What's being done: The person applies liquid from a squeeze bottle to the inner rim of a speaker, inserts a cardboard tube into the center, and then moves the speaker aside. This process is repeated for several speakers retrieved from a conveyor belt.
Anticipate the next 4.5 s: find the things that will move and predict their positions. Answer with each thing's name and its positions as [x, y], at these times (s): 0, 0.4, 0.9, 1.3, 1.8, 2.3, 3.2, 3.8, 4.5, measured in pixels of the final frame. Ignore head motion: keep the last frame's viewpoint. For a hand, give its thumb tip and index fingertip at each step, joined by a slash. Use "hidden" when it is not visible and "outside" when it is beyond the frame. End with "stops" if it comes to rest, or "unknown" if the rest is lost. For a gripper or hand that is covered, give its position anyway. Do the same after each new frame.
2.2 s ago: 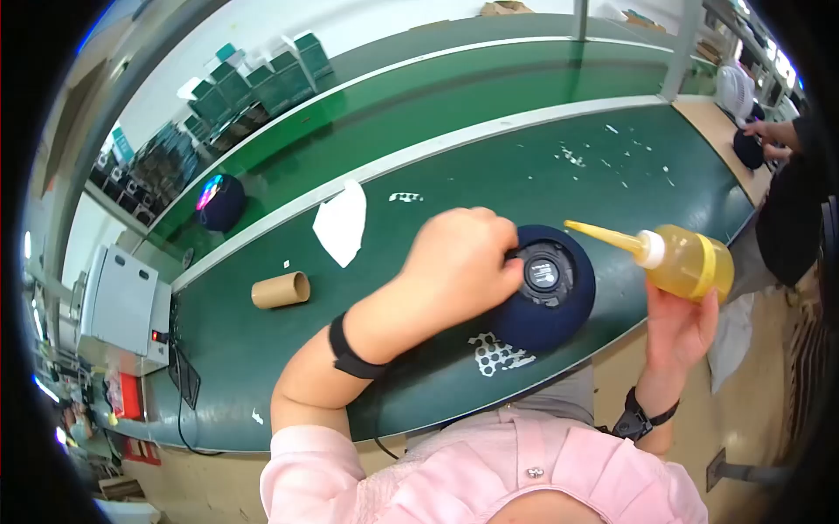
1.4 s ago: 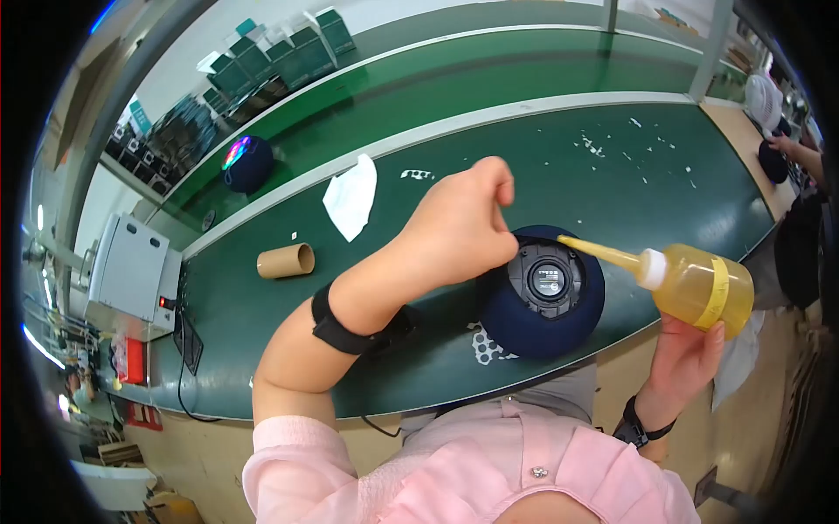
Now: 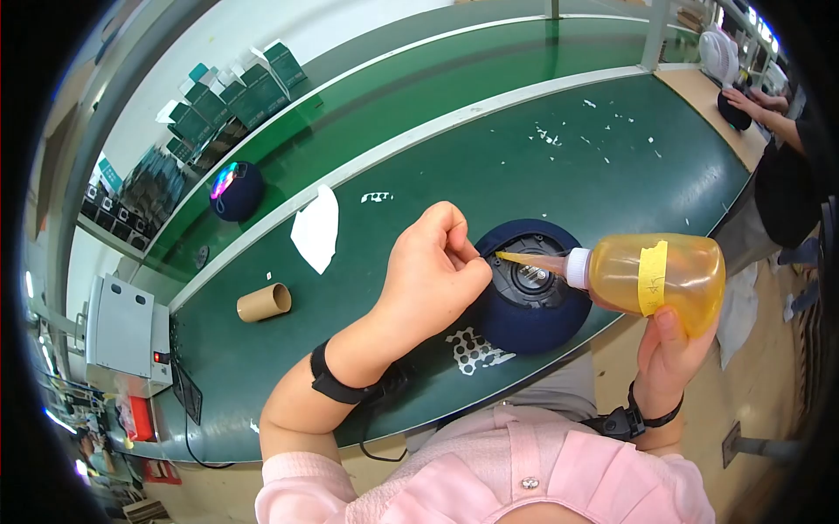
yellow squeeze bottle: [650, 274] [652, 271] [659, 276] [661, 279] [663, 282] [666, 279] [657, 343] [671, 323] [669, 308]
round navy blue speaker: [531, 287] [528, 287] [528, 289] [528, 289] [528, 289] [528, 289] [528, 289] [556, 289] [551, 277]
round navy blue speaker: [236, 191] [236, 191] [247, 181] [260, 173] [273, 165] [325, 222] [372, 290] stops
left hand: [475, 261]/[455, 248] [472, 261]/[452, 247] [239, 211]/[224, 195] [261, 170]/[243, 189] [248, 155]/[257, 165] [319, 244]/[287, 203] [471, 240]/[489, 202] [534, 276]/[511, 241] [513, 231]/[517, 202]
right hand: [664, 311]/[702, 245] [673, 306]/[696, 248] [681, 316]/[695, 265] unknown

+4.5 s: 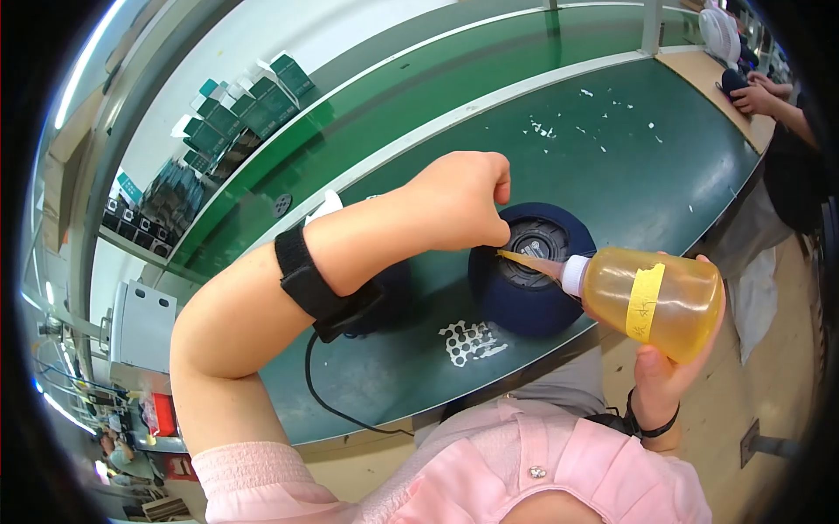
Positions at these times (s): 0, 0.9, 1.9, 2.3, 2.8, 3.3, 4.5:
yellow squeeze bottle: [649, 300] [646, 306] [643, 318] [649, 293] [654, 313] [642, 317] [648, 323]
left hand: [487, 226]/[492, 198] [488, 238]/[479, 219] [487, 241]/[474, 220] [514, 185]/[513, 175] [522, 199]/[536, 179] [509, 204]/[507, 171] [523, 201]/[535, 183]
right hand: [648, 353]/[707, 259] [640, 356]/[703, 260] [621, 359]/[700, 289] [629, 338]/[707, 268] [623, 370]/[714, 291] [604, 364]/[703, 298] [616, 376]/[712, 302]

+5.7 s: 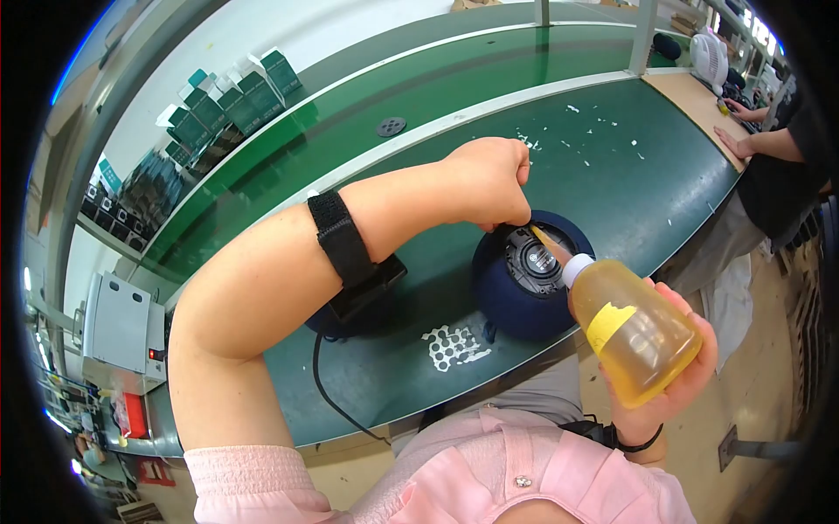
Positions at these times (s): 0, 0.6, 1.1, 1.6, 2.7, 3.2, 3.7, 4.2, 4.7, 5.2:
yellow squeeze bottle: [631, 329] [572, 355] [648, 322] [669, 301] [714, 257] [658, 300] [651, 276] [602, 288] [558, 313] [564, 324]
round navy blue speaker: [532, 275] [535, 272] [536, 275] [539, 280] [539, 280] [627, 173] [658, 153] [658, 153] hidden hidden
brown cardboard tube: hidden hidden hidden hidden [254, 308] [254, 308] [254, 308] [254, 308] [251, 308] [263, 266]
left hand: [514, 216]/[511, 185] [510, 219]/[500, 191] [511, 223]/[501, 194] [493, 254]/[484, 198] [670, 325]/[658, 263] [598, 231]/[575, 183] [591, 313]/[589, 271] [232, 259]/[236, 255] [249, 313]/[243, 282] [267, 279]/[238, 219]
right hand: [598, 376]/[695, 309] [563, 383]/[612, 364] [624, 354]/[707, 304] [662, 333]/[712, 295] [732, 271]/[710, 239] [686, 304]/[654, 283] [679, 283]/[644, 262] [637, 285]/[602, 266] [597, 296]/[555, 287] [602, 307]/[558, 294]

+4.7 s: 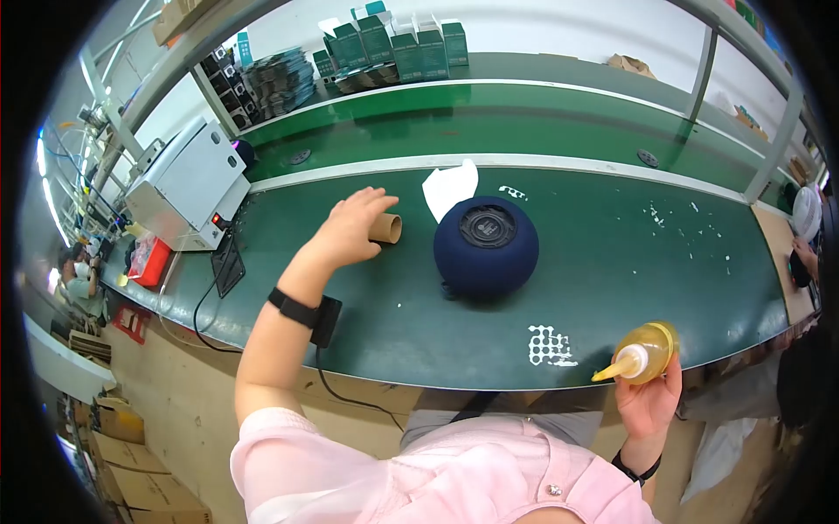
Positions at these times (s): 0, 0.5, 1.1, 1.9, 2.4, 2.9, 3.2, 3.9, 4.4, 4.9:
yellow squeeze bottle: [645, 354] [647, 363] [657, 359] [650, 340] [647, 333] [668, 342] [665, 341] [667, 337] stops
brown cardboard tube: [380, 227] [472, 194] [482, 199] [481, 197] [486, 195] [477, 193] [482, 195] [458, 156] [381, 187] [475, 181]
left hand: [375, 230]/[389, 200] [474, 206]/[473, 143] [482, 212]/[494, 159] [481, 213]/[493, 156] [482, 213]/[502, 162] [477, 206]/[486, 150] [479, 212]/[494, 157] [458, 171]/[452, 106] [374, 199]/[359, 142] [474, 195]/[489, 141]
right hand: [676, 353]/[652, 332] [678, 361]/[654, 338] [687, 359]/[667, 335] [677, 340]/[657, 318] [676, 332]/[655, 310] [697, 347]/[678, 323] [692, 346]/[674, 321] stops

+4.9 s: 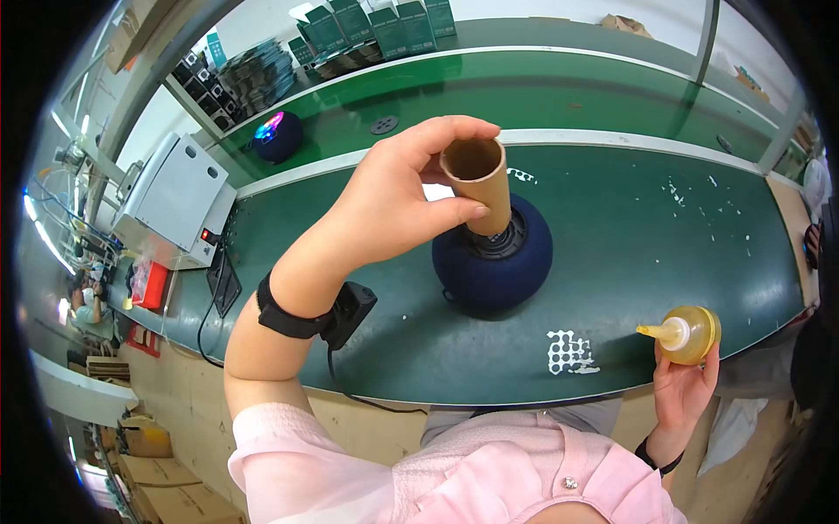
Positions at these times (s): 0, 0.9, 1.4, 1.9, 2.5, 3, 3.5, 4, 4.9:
yellow squeeze bottle: [688, 334] [687, 333] [686, 332] [685, 331] [684, 329] [682, 327] [678, 327] [688, 332] [639, 323]
brown cardboard tube: [478, 186] [498, 200] [488, 201] [493, 199] [487, 186] [494, 193] [501, 192] [452, 177] [314, 246]
left hand: [478, 206]/[493, 134] [490, 222]/[519, 155] [482, 221]/[508, 156] [481, 227]/[508, 158] [482, 213]/[496, 133] [484, 221]/[511, 155] [491, 233]/[517, 160] [433, 205]/[421, 122] [287, 247]/[292, 218]

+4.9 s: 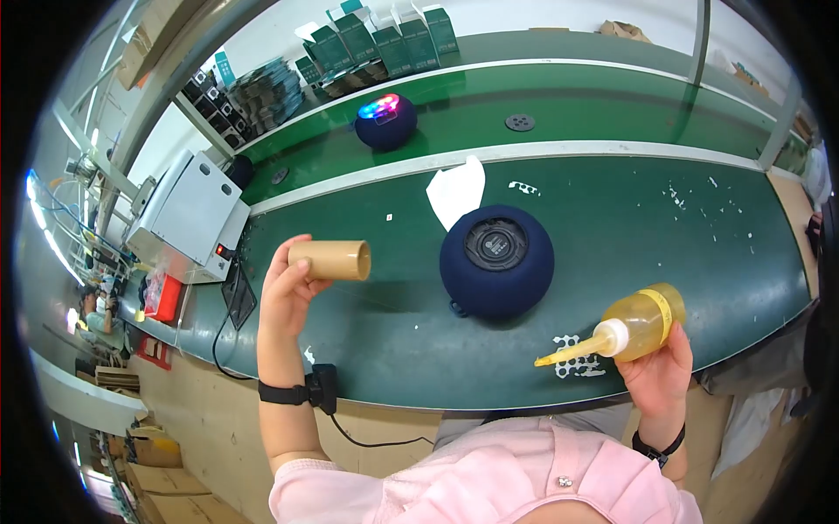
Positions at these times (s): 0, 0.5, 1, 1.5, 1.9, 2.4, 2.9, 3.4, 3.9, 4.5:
yellow squeeze bottle: [640, 324] [665, 328] [672, 329] [658, 333] [645, 337] [666, 353] [771, 355] [769, 367] [763, 377] [764, 386]
round navy blue speaker: [497, 262] [497, 262] [497, 262] [497, 262] [497, 262] [497, 262] [497, 262] [494, 269] [681, 286] [695, 285]
brown cardboard tube: [329, 259] [468, 205] [472, 181] [346, 234] [344, 241] [348, 233] stops
left hand: [303, 261]/[308, 233] [470, 188]/[461, 152] [472, 159]/[454, 136] [344, 240]/[331, 200] [333, 250]/[323, 219] [427, 224]/[447, 208] [180, 263]/[185, 263] [467, 260]/[449, 229] [635, 229]/[619, 198] [699, 253]/[695, 230]
right hand: [678, 321]/[649, 298] [700, 329]/[675, 303] [706, 332]/[683, 305] [694, 332]/[671, 308] [682, 337]/[656, 310] [699, 352]/[676, 322] [769, 376]/[761, 340] [767, 387]/[760, 344] [764, 395]/[758, 356] [765, 400]/[761, 363]

